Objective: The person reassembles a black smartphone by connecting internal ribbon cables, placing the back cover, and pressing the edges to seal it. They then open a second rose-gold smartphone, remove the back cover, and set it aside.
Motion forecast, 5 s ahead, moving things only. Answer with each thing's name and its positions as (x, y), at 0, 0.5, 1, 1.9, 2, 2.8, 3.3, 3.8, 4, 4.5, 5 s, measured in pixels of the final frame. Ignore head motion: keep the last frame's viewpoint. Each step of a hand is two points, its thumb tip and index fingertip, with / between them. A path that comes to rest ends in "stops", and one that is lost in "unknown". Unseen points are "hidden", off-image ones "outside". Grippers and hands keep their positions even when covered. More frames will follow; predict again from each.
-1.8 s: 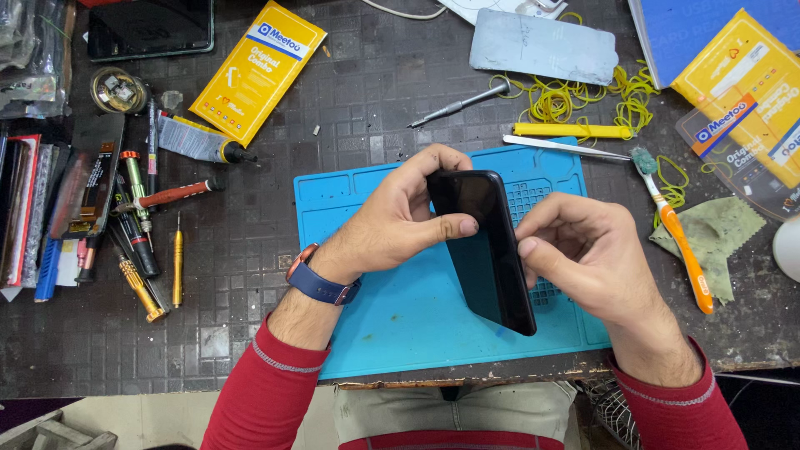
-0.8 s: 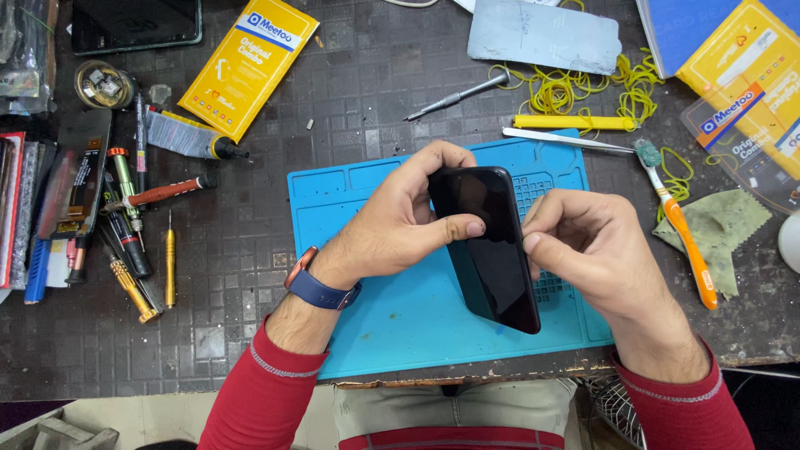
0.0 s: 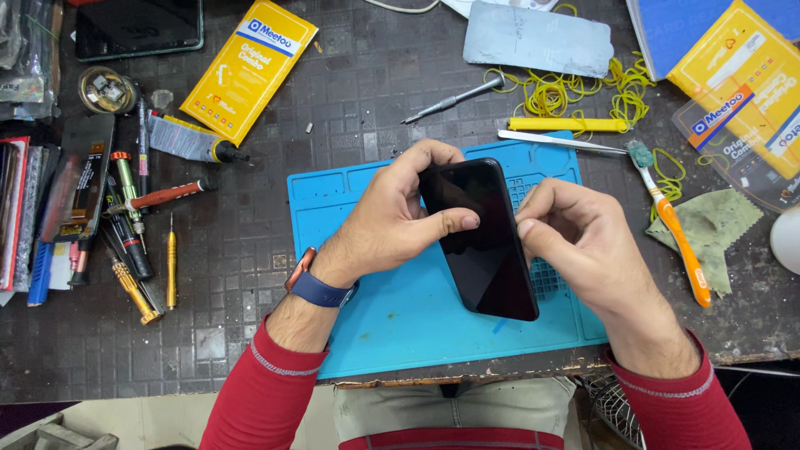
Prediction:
black smartphone: (481, 239) (477, 234) (504, 267) (564, 197) (565, 199) (523, 210) (487, 200) (480, 203) (460, 216) (496, 276) (503, 290)
left hand: (474, 225)/(467, 171) (478, 255)/(475, 204) (499, 287)/(517, 248) (500, 245)/(504, 192) (494, 238)/(496, 201) (477, 219)/(472, 185) (482, 213)/(478, 176) (486, 217)/(484, 182) (476, 233)/(452, 188) (513, 288)/(524, 260) (518, 302)/(532, 275)
right hand: (520, 226)/(527, 231) (502, 261)/(533, 234) (510, 264)/(526, 239) (566, 217)/(597, 186) (575, 215)/(613, 183) (552, 220)/(595, 206) (529, 206)/(539, 191) (525, 207)/(539, 199) (513, 230)/(526, 203) (535, 279)/(567, 247) (549, 293)/(568, 269)

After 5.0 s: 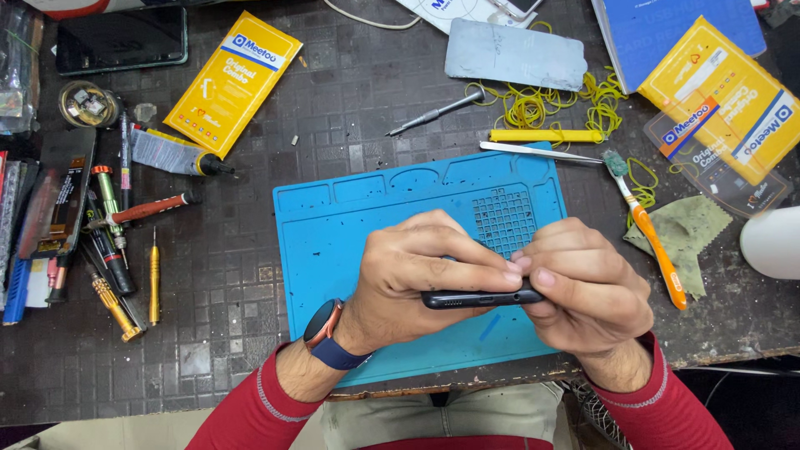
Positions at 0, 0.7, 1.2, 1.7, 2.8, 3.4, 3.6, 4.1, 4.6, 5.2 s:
black smartphone: (482, 296) (512, 261) (491, 181) (438, 224) (489, 191) (497, 210) (487, 221) (469, 192) (448, 206) (453, 193)
left hand: (498, 307)/(509, 281) (490, 282)/(493, 241) (457, 212)/(432, 162) (436, 175)/(437, 154) (440, 183)/(423, 164) (432, 206)/(398, 189) (427, 218)/(396, 217) (405, 170)/(368, 123) (411, 188)/(397, 131) (406, 172)/(398, 128)
right hand: (526, 298)/(543, 275) (580, 246)/(584, 215) (586, 189)/(569, 167) (465, 320)/(457, 285) (567, 183)/(551, 173) (545, 209)/(581, 195) (546, 210)/(579, 213) (504, 224)/(545, 193) (508, 227)/(487, 221) (535, 214)/(498, 201)

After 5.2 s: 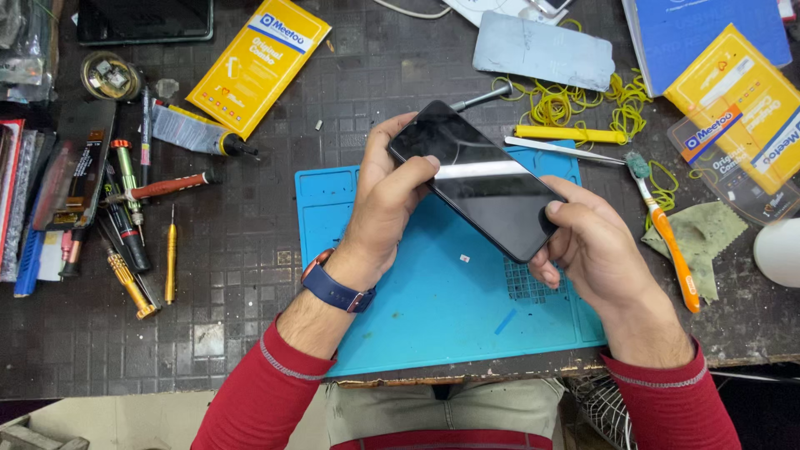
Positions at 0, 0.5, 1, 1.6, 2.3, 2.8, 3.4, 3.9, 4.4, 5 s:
black smartphone: (478, 183) (501, 136) outside outside stops
rose-gold smartphone with white front: (550, 5) (550, 5) (550, 5) (550, 5) (550, 5) (599, 0) outside (498, 162) (514, 223) (513, 245)
left hand: (428, 161)/(419, 119) (424, 149)/(446, 137) (379, 125)/(427, 140) (386, 124)/(433, 144) (388, 122)/(434, 145) (391, 122)/(434, 143) (393, 125)/(430, 145) (456, 165)/(458, 145) (458, 199)/(455, 165) (490, 230)/(486, 202)
right hand: (553, 209)/(515, 196) (554, 179)/(516, 172) (473, 31)/(459, 37) (444, 25)/(450, 54) unknown

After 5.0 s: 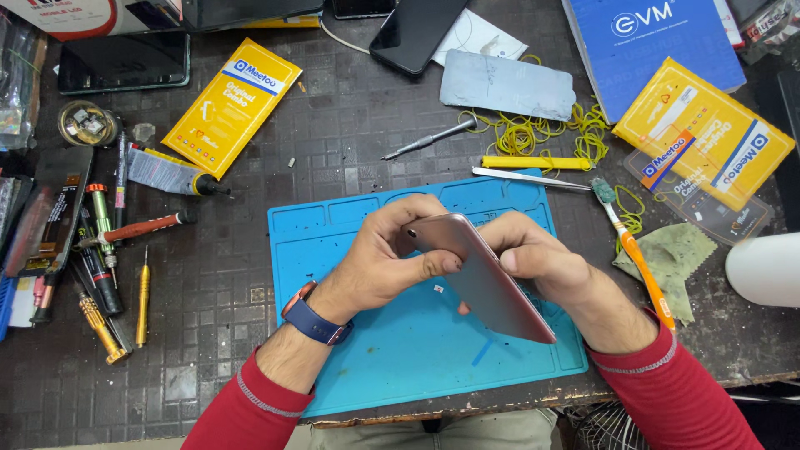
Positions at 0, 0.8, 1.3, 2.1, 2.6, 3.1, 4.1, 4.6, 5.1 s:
rose-gold smartphone with white front: (482, 278) (480, 275) (480, 275) (482, 278) (481, 277) (482, 275) (462, 268) (435, 257) (442, 274)
left hand: (455, 266)/(452, 238) (458, 266)/(456, 235) (460, 265)/(456, 236) (463, 264)/(457, 238) (462, 265)/(457, 236) (464, 261)/(458, 238) (442, 278)/(431, 204) (465, 272)/(438, 200) (483, 281)/(444, 212)
right hand: (511, 264)/(462, 277) (510, 262)/(464, 278) (515, 258)/(469, 272) (518, 265)/(469, 274) (516, 255)/(469, 274) (515, 246)/(470, 271) (472, 223)/(441, 222) (479, 226)/(479, 216) (487, 254)/(470, 208)

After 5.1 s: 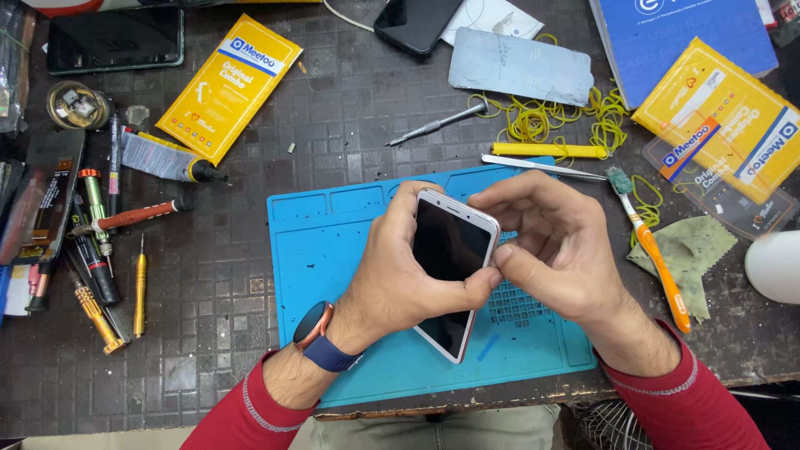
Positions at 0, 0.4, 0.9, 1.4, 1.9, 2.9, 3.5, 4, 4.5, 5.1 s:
rose-gold smartphone with white front: (450, 271) (453, 271) (448, 268) (449, 267) (445, 259) (447, 272) (463, 296) (469, 311) (453, 326) (442, 318)
left hand: (495, 281)/(455, 203) (495, 278)/(456, 207) (496, 274)/(455, 207) (497, 274)/(454, 208) (486, 283)/(446, 200) (459, 303)/(457, 172) (465, 333)/(495, 187) (464, 337)/(522, 220) (505, 335)/(561, 275) (527, 306)/(575, 282)
right hand: (500, 250)/(483, 200) (501, 251)/(486, 201) (502, 249)/(492, 210) (504, 235)/(495, 210) (508, 239)/(501, 227) (509, 286)/(472, 218) (505, 276)/(489, 267) (515, 279)/(510, 282) (529, 318)/(541, 290) (508, 330)/(523, 295)

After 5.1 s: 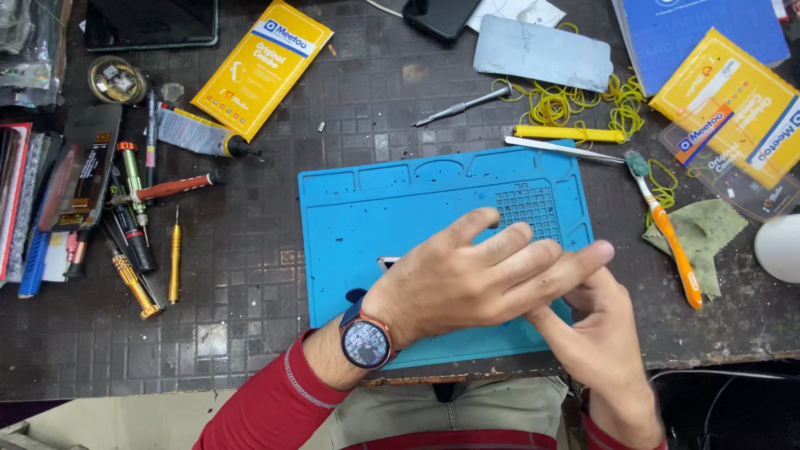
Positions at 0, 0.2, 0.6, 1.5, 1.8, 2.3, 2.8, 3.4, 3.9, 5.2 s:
rose-gold smartphone with white front: (460, 286) (509, 278) (492, 266) (483, 272) (487, 286) (474, 280) (490, 269) (490, 272) (468, 275) (475, 281)
left hand: (545, 269)/(593, 240) (526, 308)/(537, 195) (495, 215)/(483, 184) (486, 219)/(486, 204) (494, 242)/(486, 224) (501, 243)/(466, 219) (524, 258)/(463, 171) (537, 284)/(488, 215) (511, 285)/(471, 213) (506, 312)/(485, 238)
right hand: (522, 299)/(537, 266) (520, 305)/(556, 317) (502, 334)/(533, 303) (528, 352)/(533, 310) (527, 364)/(522, 310) (515, 336)/(508, 291) (530, 343)/(530, 300) (520, 331)/(524, 306) (505, 303)/(511, 287) (528, 295)/(526, 272)

